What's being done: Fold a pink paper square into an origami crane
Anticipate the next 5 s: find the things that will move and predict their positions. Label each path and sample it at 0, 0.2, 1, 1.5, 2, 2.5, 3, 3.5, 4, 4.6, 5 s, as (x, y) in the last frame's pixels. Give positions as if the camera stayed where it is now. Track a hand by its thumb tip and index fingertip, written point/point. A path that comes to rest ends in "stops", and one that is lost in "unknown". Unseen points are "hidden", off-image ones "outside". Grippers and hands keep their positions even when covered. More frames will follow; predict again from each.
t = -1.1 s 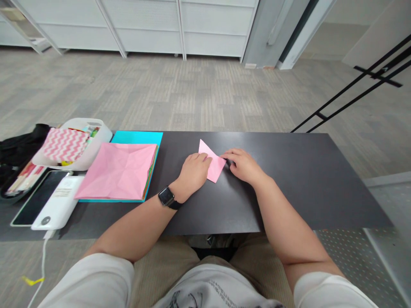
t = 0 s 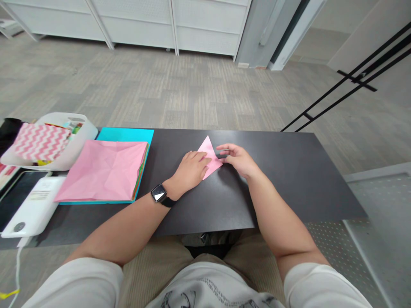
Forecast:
left hand: (207, 167)/(211, 162) (208, 168)/(213, 163) (209, 169)/(209, 170) (210, 168)/(213, 166) (210, 176)/(216, 167) (210, 176)/(216, 171) (211, 173)/(213, 169) (207, 169)/(213, 163) (206, 168)/(214, 166) (204, 166)/(213, 161) (208, 166)/(212, 161)
right hand: (223, 160)/(216, 150) (225, 160)/(218, 152) (223, 161)/(214, 155) (222, 161)/(219, 162) (222, 160)/(219, 161) (224, 161)/(220, 162) (218, 160)/(217, 157) (217, 160)/(217, 157) (218, 154)/(221, 150) (214, 154)/(216, 149) (214, 166)/(214, 151)

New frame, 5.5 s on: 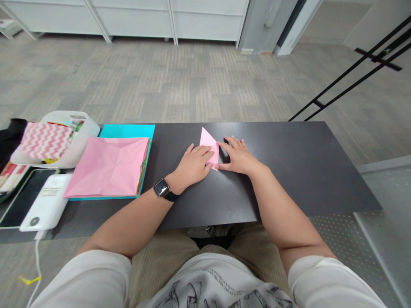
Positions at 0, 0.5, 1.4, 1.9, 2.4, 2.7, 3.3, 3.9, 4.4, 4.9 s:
left hand: (211, 164)/(215, 154) (217, 169)/(218, 157) (219, 173)/(220, 161) (219, 173)/(220, 161) (200, 150)/(204, 145) (196, 154)/(206, 148) (198, 153)/(204, 143) (194, 156)/(211, 154) (196, 153)/(204, 145) (201, 154)/(206, 147)
right hand: (216, 168)/(217, 144) (221, 158)/(220, 138) (219, 161)/(223, 137) (231, 140)/(235, 127) (223, 153)/(221, 154) (224, 153)/(223, 154) (221, 155)/(216, 155) (223, 156)/(212, 158) stops

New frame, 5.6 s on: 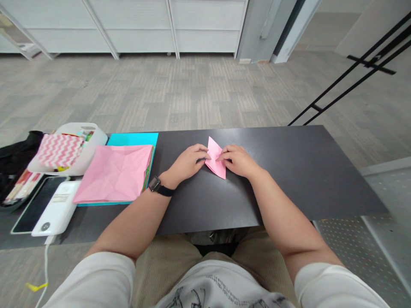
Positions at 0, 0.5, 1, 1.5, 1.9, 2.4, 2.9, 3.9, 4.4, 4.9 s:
left hand: (204, 160)/(212, 162) (207, 160)/(209, 160) (210, 160)/(207, 159) (209, 160)/(205, 157) (207, 158)/(206, 155) (209, 166)/(212, 162) (212, 174)/(215, 175) (213, 168)/(211, 160) (215, 173)/(210, 155) (207, 162)/(206, 154)
right hand: (224, 160)/(215, 162) (216, 170)/(212, 166) (218, 164)/(214, 162) (219, 161)/(212, 162) (217, 162)/(210, 162) (218, 160)/(212, 158) (219, 160)/(213, 157) (219, 160)/(213, 158) (219, 161)/(213, 158) (217, 168)/(210, 164)

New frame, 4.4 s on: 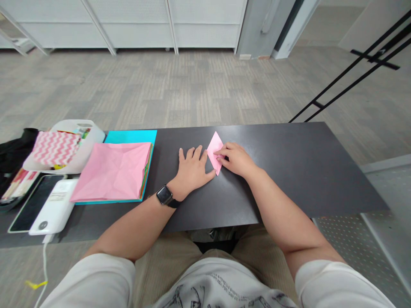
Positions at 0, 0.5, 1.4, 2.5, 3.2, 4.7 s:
folded pink origami paper: (216, 152) (212, 157) stops
left hand: (215, 170)/(210, 153) (206, 160)/(206, 152) (212, 169)/(207, 159) (207, 160)/(208, 153) (208, 158)/(209, 152) (206, 167)/(209, 165)

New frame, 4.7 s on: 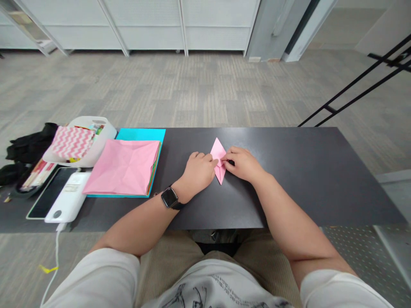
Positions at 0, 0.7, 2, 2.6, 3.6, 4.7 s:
left hand: (213, 168)/(216, 166) (216, 172)/(219, 169) (218, 166)/(216, 160) (214, 160)/(215, 159) (215, 163)/(220, 157) (217, 165)/(223, 164)
right hand: (225, 162)/(221, 163) (224, 162)/(220, 163) (227, 164)/(221, 161) (226, 161)/(222, 159) (224, 154)/(229, 163) (236, 156)/(226, 157)

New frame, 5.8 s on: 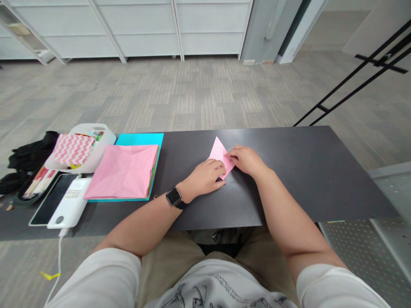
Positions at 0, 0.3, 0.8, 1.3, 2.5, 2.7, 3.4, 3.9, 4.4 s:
left hand: (225, 181)/(224, 178) (224, 179)/(223, 178) (222, 169)/(219, 172) (218, 162)/(219, 163) (211, 161)/(216, 155) (210, 160)/(216, 151) (216, 161)/(216, 146) (214, 156)/(211, 165) (206, 150)/(212, 146)
right hand: (232, 157)/(223, 157) (232, 158)/(223, 158) (226, 155)/(223, 160) (224, 158)/(219, 160) (228, 156)/(222, 150) (229, 157)/(222, 150) (229, 154)/(224, 146) (228, 154)/(225, 156) (224, 155)/(223, 140)

